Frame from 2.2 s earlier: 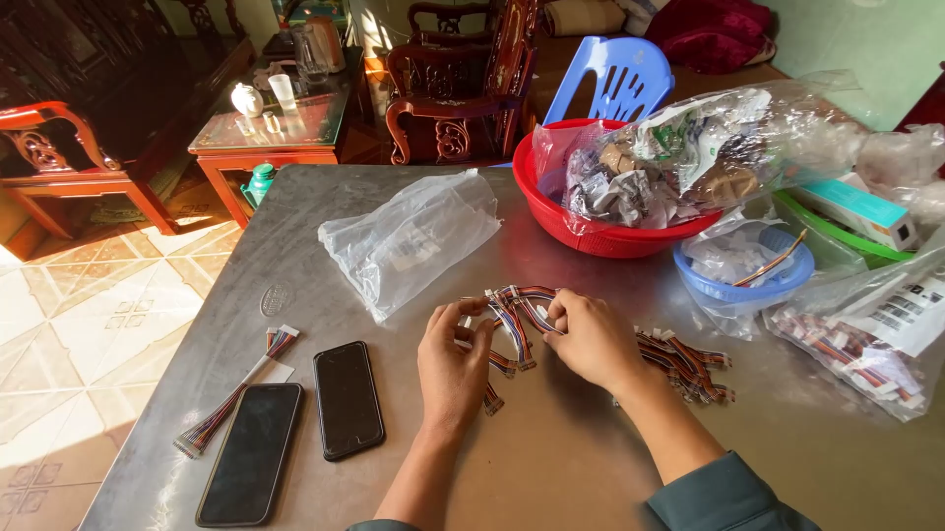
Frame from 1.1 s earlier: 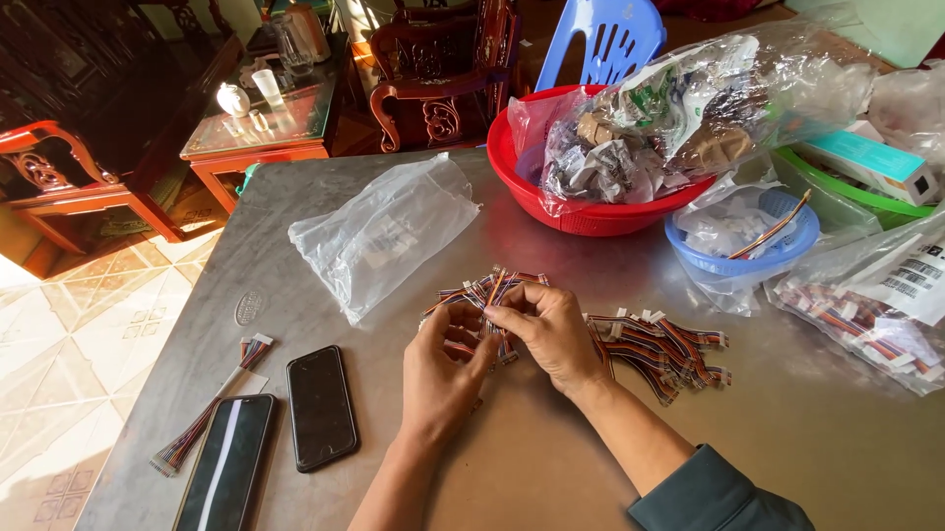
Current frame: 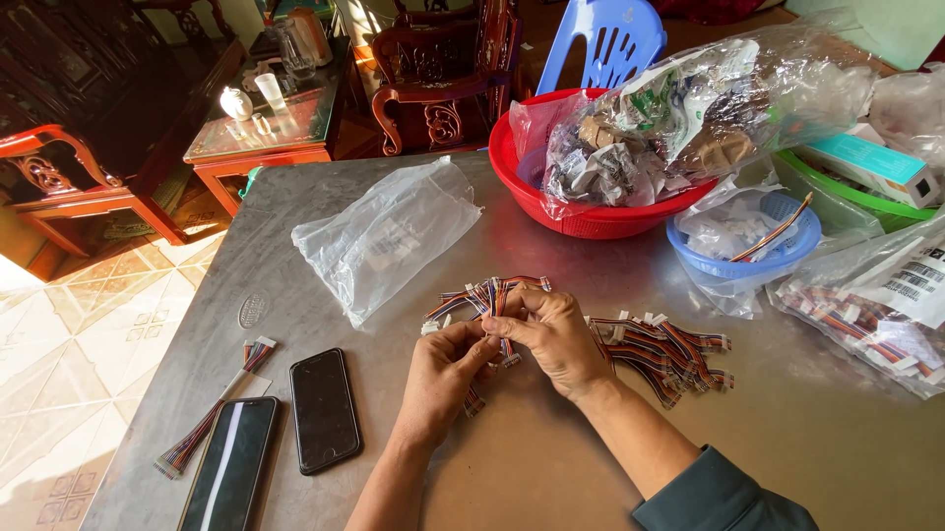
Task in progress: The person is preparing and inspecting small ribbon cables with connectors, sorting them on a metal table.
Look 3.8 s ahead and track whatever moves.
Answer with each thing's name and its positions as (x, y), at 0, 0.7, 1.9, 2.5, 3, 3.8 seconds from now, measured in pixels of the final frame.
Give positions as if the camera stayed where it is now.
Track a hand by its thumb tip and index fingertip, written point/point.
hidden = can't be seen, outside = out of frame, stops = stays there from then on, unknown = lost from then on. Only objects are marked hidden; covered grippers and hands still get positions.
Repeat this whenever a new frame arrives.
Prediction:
left hand: (496, 337)/(500, 349) (480, 321)/(481, 314) (499, 334)/(493, 348) (514, 348)/(501, 359) (492, 329)/(488, 331) (484, 326)/(484, 326)
right hand: (483, 322)/(490, 330) (473, 329)/(485, 343) (480, 307)/(490, 325) (496, 301)/(507, 310) (498, 294)/(488, 306) (480, 313)/(483, 313)

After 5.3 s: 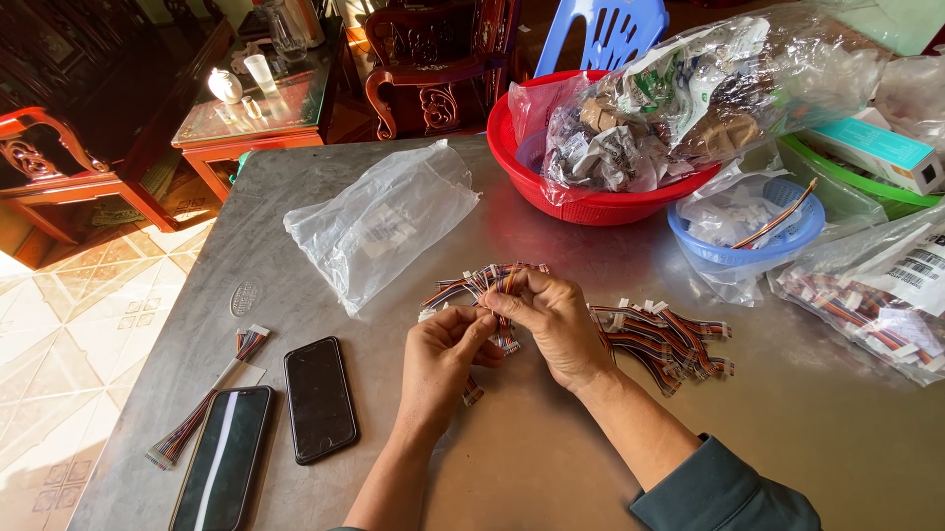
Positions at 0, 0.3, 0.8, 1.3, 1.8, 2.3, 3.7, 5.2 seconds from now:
multicolored ribbon cable: (496, 289) (523, 272) (517, 278) (507, 285) (497, 293) stops
small white connector housing: (425, 316) (411, 323) (428, 314) (445, 306) (463, 297) (467, 299) (465, 302) (474, 302)
left hand: (492, 316)/(496, 319) (428, 320)/(429, 301) (454, 332)/(442, 328) (457, 303)/(457, 286) (458, 304)/(464, 279) (466, 306)/(468, 279) (477, 309)/(471, 283) (472, 301)/(473, 301)
right hand: (481, 295)/(484, 293) (505, 278)/(504, 277) (497, 290)/(497, 292) (485, 301)/(490, 302) (479, 302)/(479, 304) (483, 303)/(484, 307) (472, 306)/(469, 305) (479, 300)/(486, 299)

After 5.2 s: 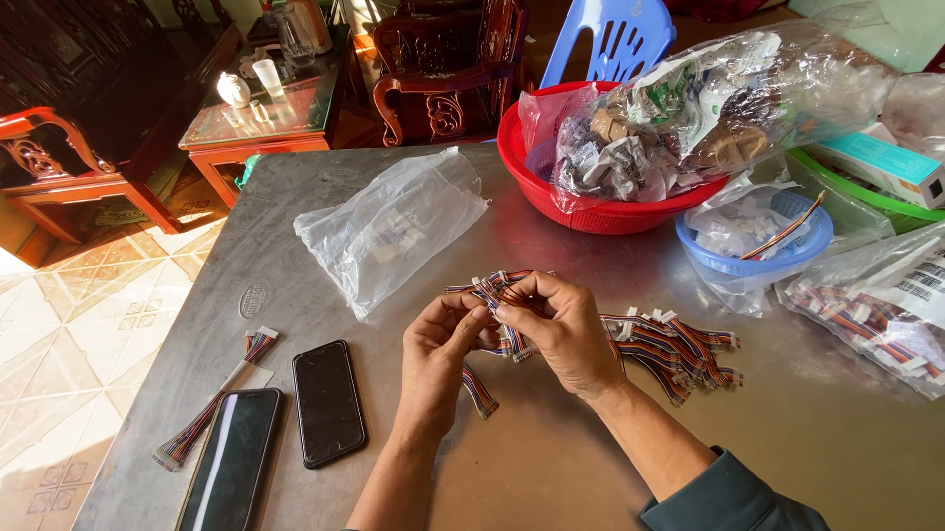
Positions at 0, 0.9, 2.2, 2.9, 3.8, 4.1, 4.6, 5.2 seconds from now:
left hand: (485, 306)/(485, 306) (488, 319)/(487, 288) (482, 316)/(482, 286) (479, 309)/(482, 298) (488, 319)/(487, 288) stops
right hand: (492, 305)/(499, 304) (504, 313)/(515, 316) (494, 313)/(505, 316) (486, 309)/(491, 305) (504, 312)/(513, 314) (504, 312)/(513, 314) (499, 305)/(505, 317) (497, 307)/(505, 321)

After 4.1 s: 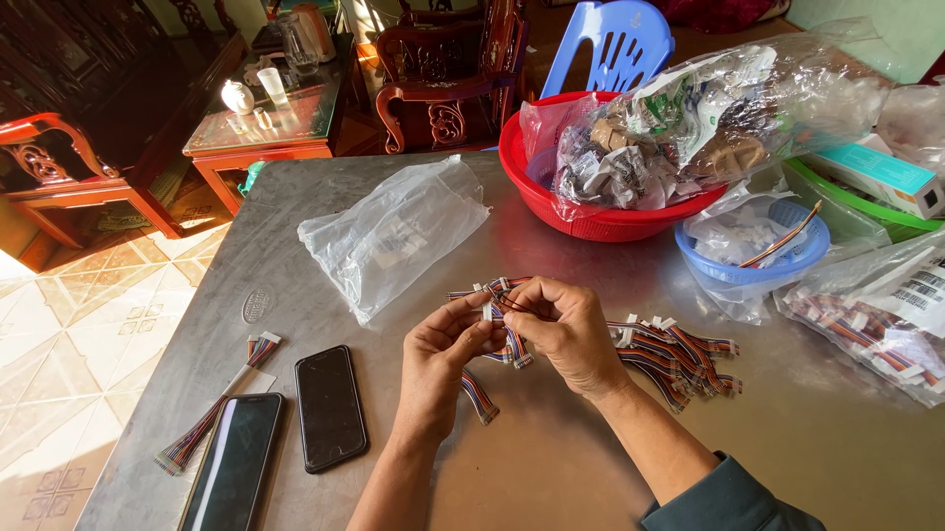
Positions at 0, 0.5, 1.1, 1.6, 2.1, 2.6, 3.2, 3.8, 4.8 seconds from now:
left hand: (489, 323)/(488, 292) (484, 322)/(487, 293) (485, 323)/(487, 296) (478, 324)/(484, 306) (479, 312)/(488, 315) (488, 326)/(491, 297) stops

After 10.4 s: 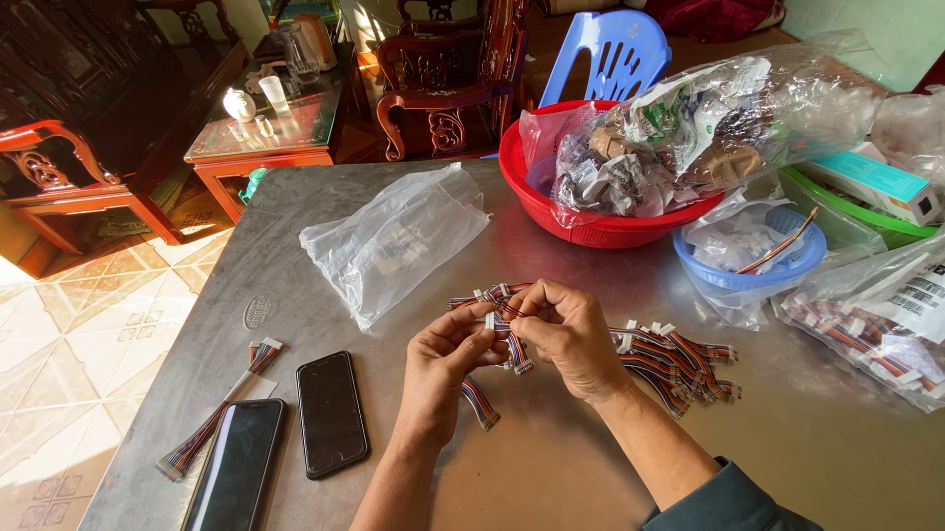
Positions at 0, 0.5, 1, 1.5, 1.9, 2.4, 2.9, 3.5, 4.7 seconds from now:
right hand: (515, 324)/(526, 329) (506, 322)/(519, 328) (504, 320)/(517, 330) (502, 322)/(513, 332) (499, 325)/(509, 330) (500, 321)/(507, 329) (515, 322)/(524, 331) (507, 325)/(517, 325) (505, 321)/(515, 325)

